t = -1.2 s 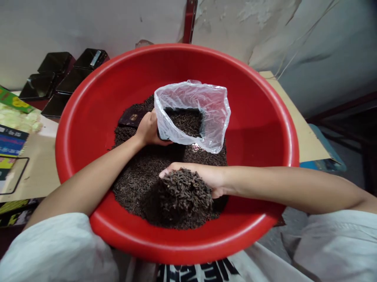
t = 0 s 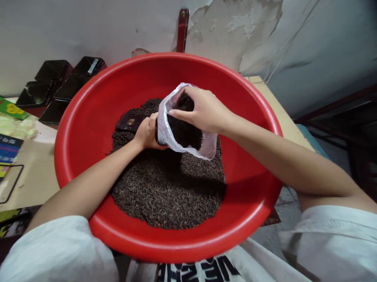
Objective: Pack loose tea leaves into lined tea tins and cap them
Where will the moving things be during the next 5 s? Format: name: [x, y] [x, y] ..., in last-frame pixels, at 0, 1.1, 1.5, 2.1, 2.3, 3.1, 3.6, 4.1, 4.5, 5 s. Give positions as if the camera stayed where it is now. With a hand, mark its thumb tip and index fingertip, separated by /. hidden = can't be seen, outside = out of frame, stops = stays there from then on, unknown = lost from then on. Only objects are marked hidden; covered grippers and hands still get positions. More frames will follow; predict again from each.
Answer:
red and black tea tin: [174, 133] [181, 131] [183, 129] [178, 129] [179, 129] [181, 133] [182, 137] [181, 136] [181, 139] [180, 140]
translucent plastic liner bag: [184, 124] [181, 105] [180, 101] [173, 113] [174, 110] [177, 115] [177, 114] [188, 115] [177, 117] [174, 119]
left hand: [170, 145]/[164, 118] [175, 139]/[164, 111] [175, 129]/[166, 103] [172, 124]/[159, 120] [169, 127]/[165, 113] [177, 130]/[170, 103] [177, 125]/[174, 113] [179, 132]/[180, 107] [180, 127]/[175, 115] [176, 128]/[170, 125]

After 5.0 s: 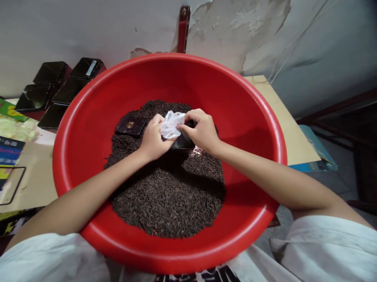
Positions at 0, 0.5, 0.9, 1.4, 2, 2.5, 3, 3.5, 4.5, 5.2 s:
red and black tea tin: [178, 147] [179, 148] [178, 149] [185, 144] [176, 141] [184, 137] [184, 138] [180, 144] [183, 143] [184, 142]
translucent plastic liner bag: [173, 125] [175, 128] [172, 132] [182, 129] [173, 127] [183, 123] [183, 123] hidden hidden hidden
black and gold tin lid: [131, 125] [131, 125] [131, 125] [131, 125] [131, 125] [132, 125] [169, 98] [180, 128] [182, 129] [184, 126]
left hand: [175, 134]/[168, 131] [178, 132]/[170, 130] [171, 128]/[163, 133] [185, 150]/[185, 124] [161, 123]/[161, 118] [140, 131]/[133, 122] [146, 106]/[154, 97] [160, 123]/[168, 111] [172, 146]/[179, 114] [176, 145]/[173, 122]
right hand: [176, 123]/[185, 127] [176, 123]/[175, 125] [171, 126]/[172, 128] [184, 118]/[182, 119] [176, 149]/[175, 120] [186, 117]/[183, 118] [211, 95]/[191, 103] [187, 114]/[184, 110] [186, 117]/[181, 108] [181, 123]/[185, 118]

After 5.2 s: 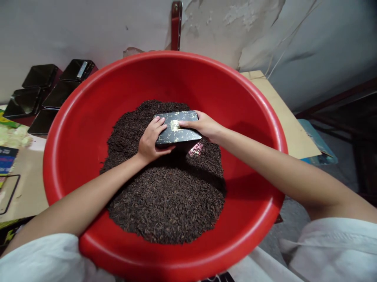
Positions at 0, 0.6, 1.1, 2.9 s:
red and black tea tin: [181, 143] [175, 141] [175, 140] [304, 104]
left hand: [174, 146]/[168, 123] [169, 146]/[157, 125] [166, 142]/[159, 126] unknown
right hand: [177, 123]/[181, 117] [181, 129]/[182, 108] [183, 125]/[183, 112] [289, 149]/[340, 78]

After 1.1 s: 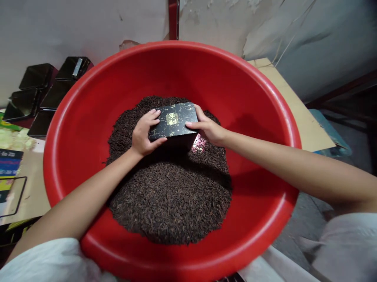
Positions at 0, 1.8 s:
red and black tea tin: [176, 138] [339, 88]
right hand: [185, 121]/[184, 107] [314, 147]/outside

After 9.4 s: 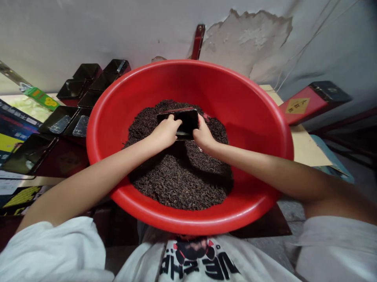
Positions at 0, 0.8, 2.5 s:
red and black tea tin: [180, 125] [184, 124] [193, 100]
black and gold tin lid: [176, 115] hidden [143, 111]
left hand: [175, 136]/[179, 127] [174, 116]/[179, 116] [137, 113]/[134, 110]

